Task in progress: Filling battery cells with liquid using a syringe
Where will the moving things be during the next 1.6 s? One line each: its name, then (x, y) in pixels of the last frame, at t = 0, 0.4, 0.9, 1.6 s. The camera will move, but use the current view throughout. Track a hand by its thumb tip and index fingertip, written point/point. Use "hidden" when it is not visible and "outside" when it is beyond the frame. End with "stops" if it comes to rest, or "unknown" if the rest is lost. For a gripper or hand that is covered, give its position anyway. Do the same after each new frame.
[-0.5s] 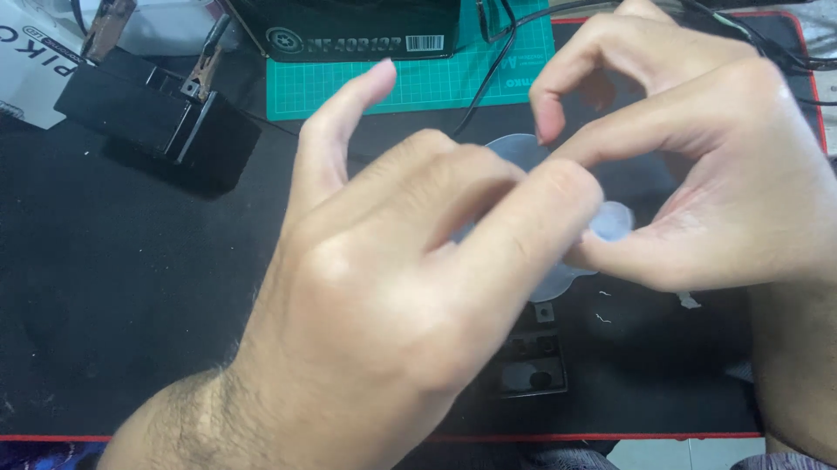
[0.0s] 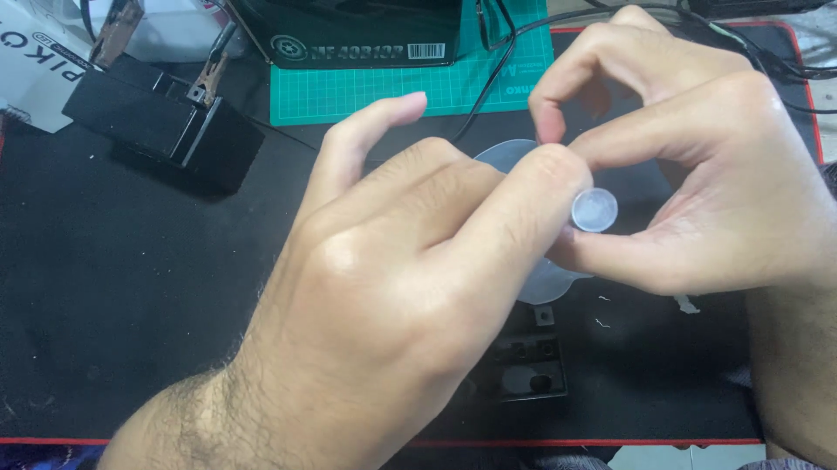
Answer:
clear plastic syringe: (591, 211) (601, 221) (595, 232) (601, 210)
left hand: (532, 187)/(550, 218) (529, 184)/(549, 214) (514, 179)/(555, 211) (538, 184)/(557, 206)
right hand: (518, 209)/(553, 210) (531, 193)/(559, 220) (541, 202)/(538, 208) (518, 217)/(536, 209)

